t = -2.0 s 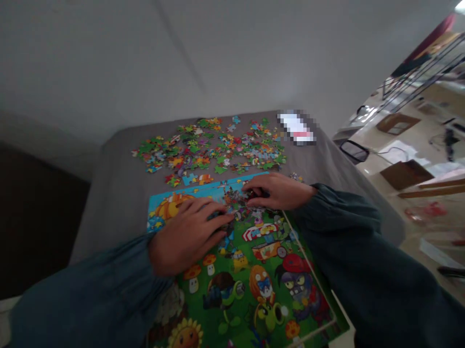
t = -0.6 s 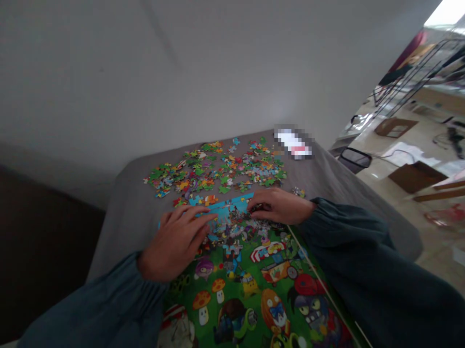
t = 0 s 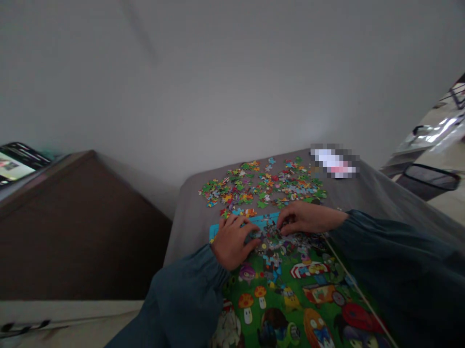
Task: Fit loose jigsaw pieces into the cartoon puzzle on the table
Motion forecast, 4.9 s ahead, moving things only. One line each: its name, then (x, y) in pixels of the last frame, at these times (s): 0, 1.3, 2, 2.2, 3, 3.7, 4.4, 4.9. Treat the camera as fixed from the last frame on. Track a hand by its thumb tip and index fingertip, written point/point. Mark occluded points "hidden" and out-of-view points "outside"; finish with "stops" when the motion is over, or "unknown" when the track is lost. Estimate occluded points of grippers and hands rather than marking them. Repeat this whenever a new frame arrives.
left hand: (260, 241)/(259, 232) (260, 234)/(262, 230) (248, 230)/(247, 227) (253, 246)/(247, 242) (263, 252)/(256, 249) (276, 272)/(278, 273) (263, 257)/(265, 249) (262, 255)/(267, 251)
right hand: (280, 235)/(278, 235) (282, 230)/(278, 227) (284, 233)/(274, 237) (279, 244)/(267, 243) (280, 241)/(273, 234) (280, 245)/(272, 242) (283, 263)/(272, 253) (281, 266)/(272, 255)

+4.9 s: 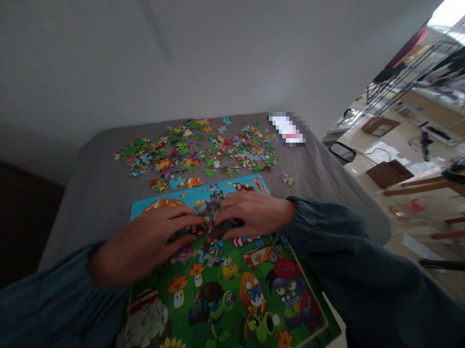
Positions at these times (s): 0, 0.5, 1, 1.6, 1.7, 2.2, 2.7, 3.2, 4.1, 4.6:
dark brown jigsaw piece: (215, 236) (215, 236) (215, 236) (215, 236) (215, 236) (218, 232) (212, 254) (205, 278) stops
left hand: (199, 235)/(208, 227) (199, 234)/(206, 222) (198, 234)/(203, 232) (200, 237)/(207, 229) (196, 235)/(208, 226) (212, 256)/(226, 248) unknown
right hand: (221, 243)/(213, 232) (223, 206)/(217, 189) (227, 200)/(221, 200) (237, 198)/(229, 199) (254, 214)/(244, 207) (250, 208)/(247, 202) (260, 213)/(254, 203) (231, 223)/(224, 214) (235, 246)/(234, 235) (233, 234)/(228, 226)

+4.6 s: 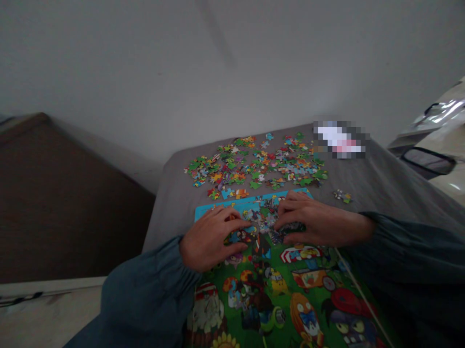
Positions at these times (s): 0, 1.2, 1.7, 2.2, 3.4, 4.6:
left hand: (246, 246)/(252, 225) (250, 237)/(252, 227) (254, 237)/(257, 227) (255, 235)/(255, 232) (265, 264)/(280, 255) (252, 246)/(255, 243)
right hand: (282, 245)/(276, 236) (270, 252)/(264, 238) (267, 251)/(262, 236) (270, 248)/(265, 237) (278, 226)/(271, 219) (273, 237)/(273, 238)

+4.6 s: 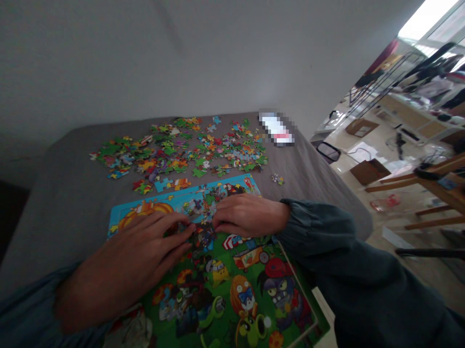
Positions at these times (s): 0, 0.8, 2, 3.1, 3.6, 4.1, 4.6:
left hand: (188, 247)/(196, 241) (190, 247)/(198, 239) (204, 253)/(219, 241) (204, 253)/(216, 239) (198, 250)/(215, 238) (198, 253)/(219, 244) (196, 253)/(211, 239)
right hand: (215, 230)/(215, 231) (217, 227)/(217, 226) (225, 207)/(218, 207) (219, 216)/(212, 208) (228, 218)/(215, 214) (214, 221)/(221, 210) (226, 228)/(215, 216)

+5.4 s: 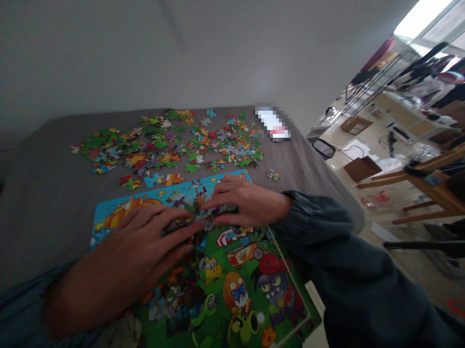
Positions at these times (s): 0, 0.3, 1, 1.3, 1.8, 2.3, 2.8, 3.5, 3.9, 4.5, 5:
right hand: (211, 227)/(201, 216) (211, 233)/(205, 223) (210, 222)/(204, 212) (210, 222)/(206, 213) (217, 239)/(211, 229) (206, 254)/(201, 232) (217, 241)/(214, 224) (241, 236)/(236, 227) (224, 214)/(217, 217) (226, 227)/(219, 228) (222, 234)/(218, 223)

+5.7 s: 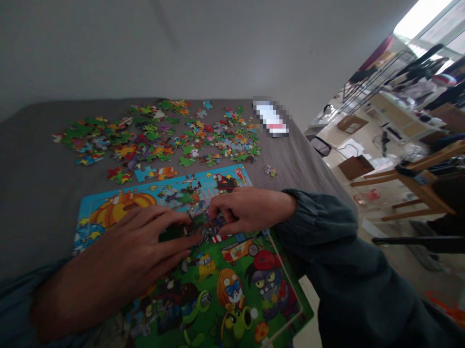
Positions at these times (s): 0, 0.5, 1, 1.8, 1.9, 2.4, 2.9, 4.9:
right hand: (219, 237)/(211, 221) (227, 227)/(220, 218) (219, 237)/(212, 225) (220, 236)/(213, 222) (220, 236)/(213, 223) (215, 233)/(214, 221) (209, 213)/(215, 211) (212, 204)/(206, 198)

